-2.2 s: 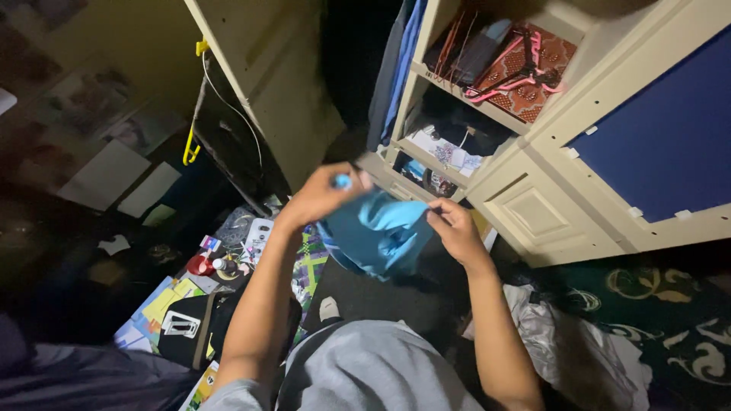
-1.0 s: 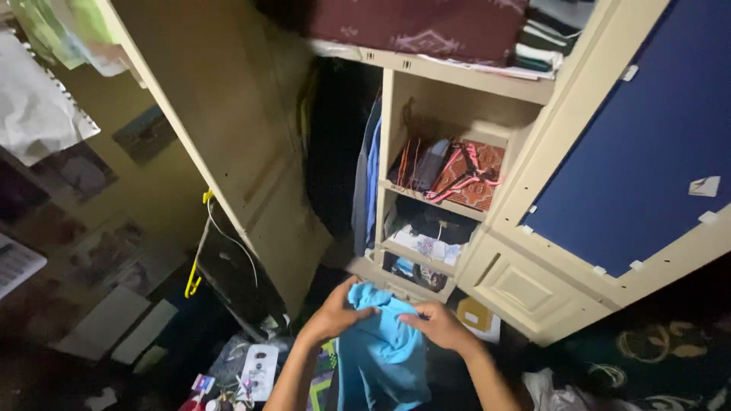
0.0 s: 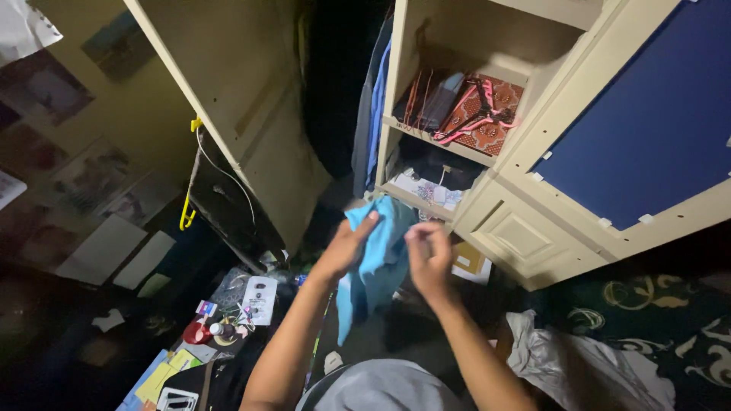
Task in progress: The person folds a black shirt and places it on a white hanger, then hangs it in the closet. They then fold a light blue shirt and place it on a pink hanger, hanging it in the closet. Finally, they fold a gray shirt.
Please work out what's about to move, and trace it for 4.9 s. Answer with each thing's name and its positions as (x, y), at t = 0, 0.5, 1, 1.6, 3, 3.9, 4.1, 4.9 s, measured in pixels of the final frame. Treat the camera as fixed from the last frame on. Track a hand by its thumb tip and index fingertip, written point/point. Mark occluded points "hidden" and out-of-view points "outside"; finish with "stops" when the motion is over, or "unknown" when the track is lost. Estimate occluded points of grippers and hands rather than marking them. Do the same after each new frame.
light blue shirt: (372, 260) (381, 301) (411, 307) (416, 316) (379, 271) (370, 272) (374, 271) (388, 272)
left hand: (384, 211)/(387, 227) (415, 276)/(408, 282) (429, 289)/(403, 305) (434, 295)/(411, 310) (373, 247)/(374, 237) (359, 241)/(357, 231) (376, 258)/(366, 235) (328, 254)/(324, 250)
right hand: (410, 236)/(416, 225) (391, 259)/(394, 233) (410, 283)/(409, 262) (420, 306)/(420, 292) (414, 276)/(413, 250) (451, 243)/(450, 230) (442, 235)/(446, 223) (615, 225)/(634, 225)

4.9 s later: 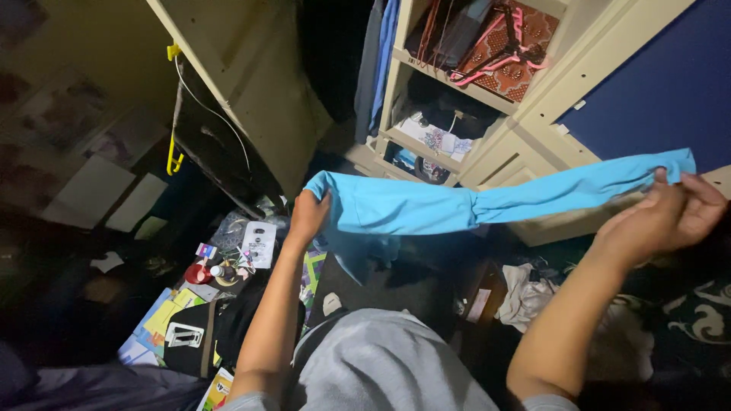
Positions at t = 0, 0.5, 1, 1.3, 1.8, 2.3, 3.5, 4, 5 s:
light blue shirt: (394, 215) (380, 212) (387, 202) (399, 199) (378, 215) (370, 213) (340, 191) (339, 208) (403, 214)
left hand: (332, 191)/(327, 187) (392, 174)/(382, 199) (375, 222)/(364, 208) (375, 192)/(362, 218) (383, 195)/(374, 183) (356, 194)/(361, 185) (326, 205)/(344, 181) (314, 187)/(306, 189) (401, 177)/(406, 180)
right hand: (657, 183)/(681, 185) (401, 226)/(407, 221) (431, 148)/(425, 147) (429, 149)/(430, 141) (414, 194)/(411, 188) (412, 174)/(421, 175) (368, 181)/(366, 185) (386, 186)/(383, 197) (433, 204)/(427, 197)

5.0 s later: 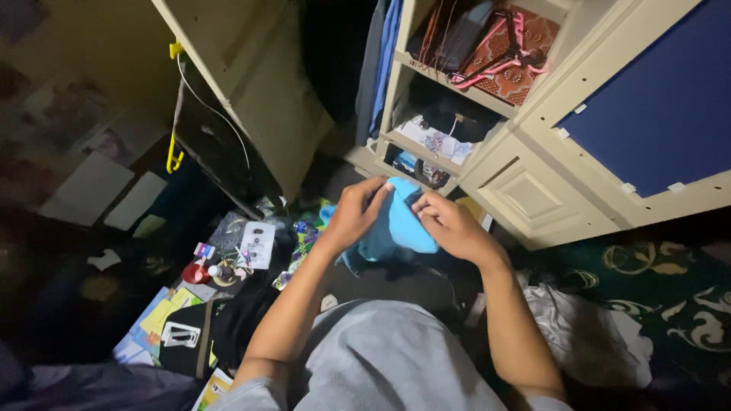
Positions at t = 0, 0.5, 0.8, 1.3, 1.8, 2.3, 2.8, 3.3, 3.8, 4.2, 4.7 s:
light blue shirt: (394, 226) (402, 243) (401, 248) (382, 233) (374, 246) (372, 216) (380, 256) (405, 253) (408, 252) (387, 228) (377, 232)
left hand: (390, 189)/(396, 192) (398, 194)/(388, 190) (413, 218)/(406, 217) (396, 198)/(389, 216) (377, 208)/(370, 220) (334, 189)/(329, 194) (403, 229)/(404, 225) (405, 222)/(403, 222) (393, 209)/(398, 203) (382, 205)/(401, 192) (364, 220)/(376, 197)
right hand: (423, 215)/(418, 208) (421, 208)/(425, 212) (425, 198)/(426, 207) (400, 218)/(402, 221) (394, 237)/(395, 230) (466, 217)/(476, 192) (428, 217)/(431, 204) (432, 224)/(441, 193) (474, 195)/(482, 196) (389, 244)/(409, 198) (387, 212)/(391, 211)

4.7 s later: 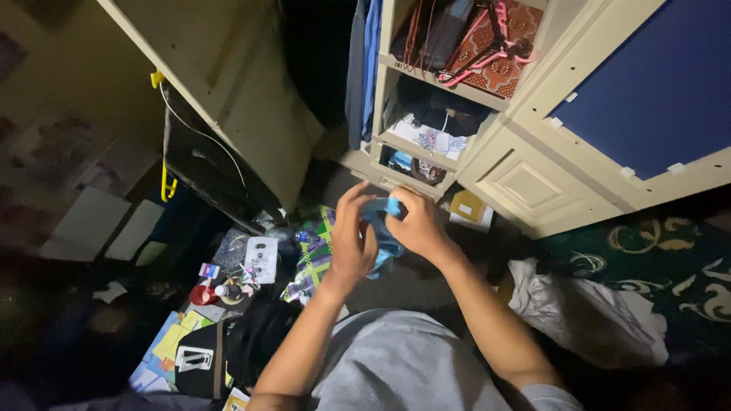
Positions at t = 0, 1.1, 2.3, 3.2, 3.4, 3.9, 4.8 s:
light blue shirt: (382, 232) (333, 221) (331, 219) (384, 190) (375, 156) (345, 81) (344, 48)
orange wire hanger: (427, 37) (427, 37) (427, 37) (427, 37) (427, 37) (427, 37) (413, 31)
left hand: (366, 221)/(377, 197) (335, 217)/(336, 207) (273, 188)/(281, 184) (347, 168)/(358, 167) (350, 134)/(363, 126) (329, 71)/(343, 69) (328, 29)/(339, 26)
right hand: (390, 211)/(393, 209) (348, 224)/(339, 206) (401, 215)/(391, 200) (427, 175)/(426, 160) (402, 139)/(410, 133) (400, 38)/(407, 30) (406, 22)/(405, 26)

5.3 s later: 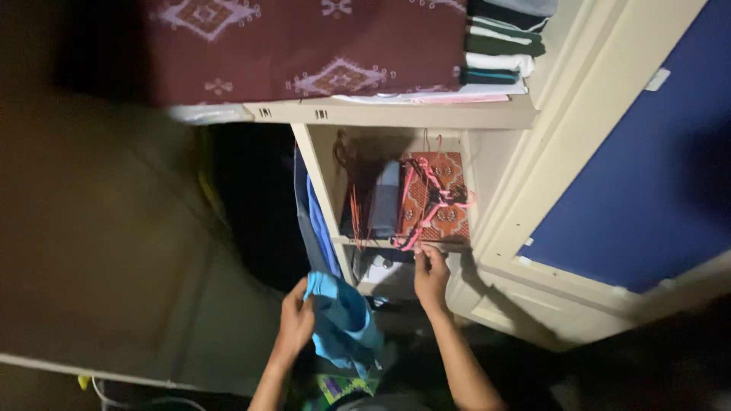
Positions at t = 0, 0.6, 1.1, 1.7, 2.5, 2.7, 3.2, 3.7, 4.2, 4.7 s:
light blue shirt: (343, 323) (360, 389) outside outside outside outside outside outside outside outside
orange wire hanger: (427, 194) (448, 271) (448, 321) (381, 381) outside outside outside outside outside outside
left hand: (311, 297)/(327, 288) (335, 372)/(343, 359) outside outside outside outside outside outside outside outside
right hand: (421, 252)/(418, 249) (569, 327)/(573, 327) (565, 373)/(563, 374) outside outside outside outside outside outside outside

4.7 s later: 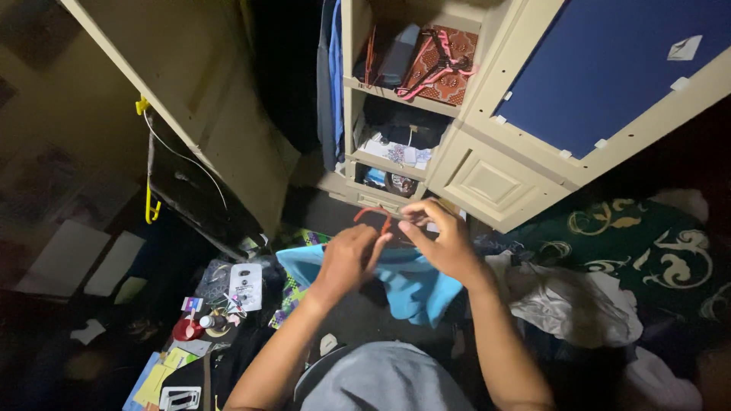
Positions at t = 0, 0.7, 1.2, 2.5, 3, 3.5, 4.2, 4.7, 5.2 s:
light blue shirt: (394, 277) (341, 249) (378, 244) (419, 265) (379, 252) (336, 238) (325, 241) (355, 230) (400, 229)
orange wire hanger: (371, 240) (332, 211) (346, 209) (433, 221) (391, 212) (344, 210) (316, 203) (351, 204) (416, 203)
left hand: (389, 238)/(375, 246) (343, 204)/(332, 214) (359, 198)/(350, 210) (382, 229)/(360, 216) (328, 225)/(314, 225) (310, 222)/(295, 219) (320, 203)/(309, 212) (357, 199)/(346, 207) (394, 208)/(386, 204)
right hand: (401, 225)/(401, 213) (405, 222)/(403, 217) (449, 220)/(445, 210) (429, 215)/(434, 219) (395, 205)/(401, 210) (340, 204)/(345, 208) (366, 217)/(392, 214) (379, 214)/(387, 209) (403, 197)/(405, 201)

